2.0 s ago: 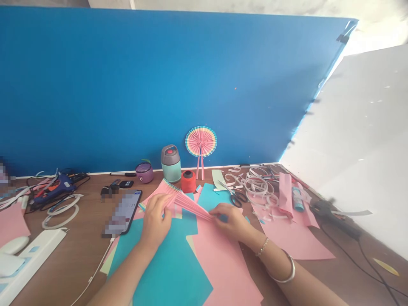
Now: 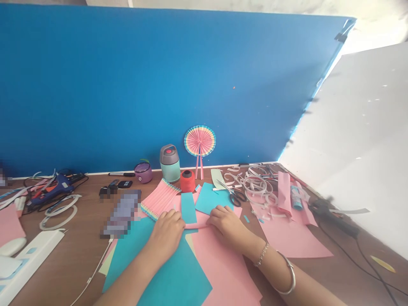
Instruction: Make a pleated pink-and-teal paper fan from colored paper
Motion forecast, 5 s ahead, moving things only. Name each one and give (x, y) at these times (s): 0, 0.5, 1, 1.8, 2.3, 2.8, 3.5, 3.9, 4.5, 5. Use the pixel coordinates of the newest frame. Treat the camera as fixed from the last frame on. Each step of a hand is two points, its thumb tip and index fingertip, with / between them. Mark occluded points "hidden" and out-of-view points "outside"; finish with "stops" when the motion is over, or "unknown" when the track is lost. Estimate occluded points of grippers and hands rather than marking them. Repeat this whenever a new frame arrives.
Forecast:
pleated pink paper with teal edges: (196, 225) (194, 224) (193, 224) (193, 223) (193, 223) (193, 213) (177, 213) (185, 221) (198, 221) (199, 218)
left hand: (182, 224)/(184, 233) (177, 223)/(181, 232) (175, 223)/(175, 231) (172, 225)/(188, 218) (168, 224)/(182, 230) (163, 210)/(170, 199) (180, 205)/(186, 198) (180, 206)/(189, 203) (169, 200)/(167, 189) (162, 204)/(150, 188)
right hand: (216, 223)/(210, 228) (215, 219)/(208, 227) (216, 218)/(211, 223) (215, 219)/(200, 216) (216, 221)/(208, 226) (214, 216)/(206, 215) (187, 222)/(184, 218) (183, 226)/(193, 234) (190, 215)/(193, 225) (193, 212)/(196, 222)

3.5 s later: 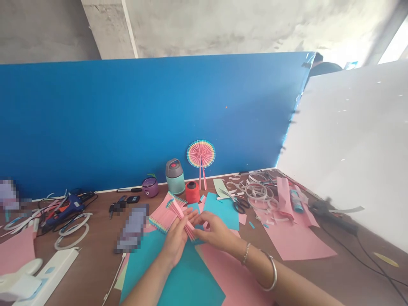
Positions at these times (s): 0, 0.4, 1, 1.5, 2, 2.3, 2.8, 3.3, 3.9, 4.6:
pleated pink paper with teal edges: (186, 223) (194, 230) (206, 229) (207, 227) (207, 223) (203, 226) (205, 223) (210, 215) (207, 226) (208, 221)
pleated pink paper with teal edges: (165, 212) (165, 212) (167, 208) (170, 208) (173, 209) (192, 219) (194, 221) (185, 214) (192, 218) (200, 219)
left hand: (188, 215)/(193, 208) (188, 215)/(197, 213) (177, 210)/(175, 201) (170, 217)/(158, 202) (174, 210)/(175, 211) (196, 219)/(196, 220) (198, 223)/(198, 221) (189, 215)/(190, 214) (196, 219)/(196, 217) (207, 231)/(207, 215)
right hand: (196, 231)/(193, 228) (193, 235)/(202, 242) (199, 224)/(202, 234) (201, 221)/(204, 230) (204, 218)/(204, 220) (202, 223)/(200, 226) (205, 217)/(202, 221) (209, 211)/(208, 213) (208, 221)/(203, 220) (209, 214)/(203, 214)

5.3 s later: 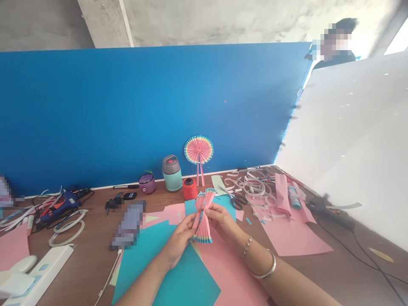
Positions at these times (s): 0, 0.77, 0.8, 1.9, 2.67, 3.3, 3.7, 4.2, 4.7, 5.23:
left hand: (200, 229)/(204, 212) (203, 239)/(205, 210) (202, 239)/(205, 210) (202, 250)/(207, 211) (204, 250)/(207, 210) (208, 253)/(207, 209) (207, 232)/(205, 210) (204, 231)/(204, 211) stops

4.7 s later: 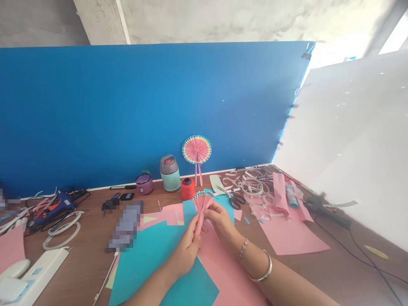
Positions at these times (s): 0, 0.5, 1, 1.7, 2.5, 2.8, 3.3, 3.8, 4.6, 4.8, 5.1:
pleated pink paper with teal edges: (201, 218) (202, 215) (204, 216) (204, 217) (205, 219) (204, 221) (203, 223) (200, 222) (194, 227) stops
pleated pink paper with teal edges: (199, 217) (200, 214) (202, 215) (202, 217) (203, 219) (202, 220) (201, 222) (198, 221) (193, 226) stops
left hand: (203, 232)/(202, 214) (201, 232)/(200, 213) (204, 233)/(203, 213) (202, 233)/(203, 216) (204, 235)/(206, 216) (204, 239)/(205, 215) (201, 242)/(204, 217) (200, 231)/(204, 220) (190, 231)/(197, 223) stops
right hand: (204, 211)/(203, 211) (207, 211)/(202, 203) (210, 206)/(207, 202) (211, 206)/(205, 207) (212, 201)/(208, 201) (211, 203)/(209, 203) (210, 207)/(212, 205) (209, 218)/(202, 196) (204, 235)/(196, 221) (208, 227)/(199, 222) (207, 222)/(201, 222)

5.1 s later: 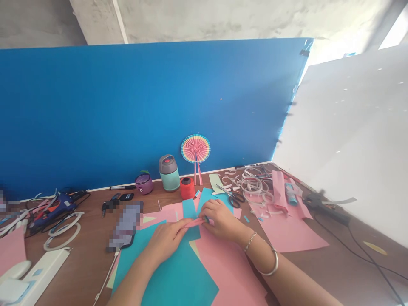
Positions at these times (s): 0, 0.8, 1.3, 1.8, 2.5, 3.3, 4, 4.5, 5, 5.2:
pleated pink paper with teal edges: (193, 223) (191, 214) (192, 217) (192, 217) (193, 217) (193, 213) (194, 212) (194, 212) (189, 208) (190, 207)
pleated pink paper with teal edges: (191, 223) (190, 214) (189, 215) (189, 216) (191, 214) (192, 211) (192, 209) (191, 210) (187, 207) (188, 206)
left hand: (188, 228)/(196, 222) (179, 217)/(180, 214) (191, 218)/(202, 212) (182, 209)/(190, 204) (193, 220)/(196, 211) unknown
right hand: (206, 221)/(200, 221) (207, 210)/(207, 215) (200, 217)/(197, 221) (200, 219)/(195, 219) (199, 218)/(200, 225) (200, 216)/(199, 222) (203, 212)/(200, 218) (203, 213)/(201, 218) (202, 215)/(204, 192) (203, 214)/(200, 198)

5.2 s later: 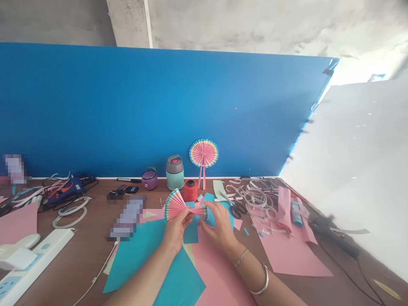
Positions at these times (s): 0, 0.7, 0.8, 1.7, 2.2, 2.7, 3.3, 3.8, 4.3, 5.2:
pleated pink paper with teal edges: (191, 210) (197, 217) (199, 218) (195, 216) (198, 215) (197, 215) (195, 214) (196, 214) (194, 211) (192, 210)
pleated pink paper with teal edges: (189, 208) (195, 215) (197, 217) (194, 213) (197, 212) (195, 212) (193, 212) (194, 212) (192, 210) (190, 208)
left hand: (189, 208)/(189, 207) (199, 215)/(198, 217) (201, 217)/(200, 218) (199, 217)/(199, 218) (199, 217)/(201, 216) (199, 216)/(200, 216) (199, 213)/(201, 218) (197, 212)/(199, 217) (195, 209)/(196, 211) (193, 209)/(194, 210)
right hand: (203, 219)/(202, 202) (211, 206)/(210, 213) (212, 206)/(212, 213) (201, 220)/(198, 219) (205, 218)/(202, 220) (204, 218)/(199, 219) (205, 219)/(202, 215) (208, 209)/(209, 207) (209, 208)/(211, 203) (208, 214)/(207, 209)

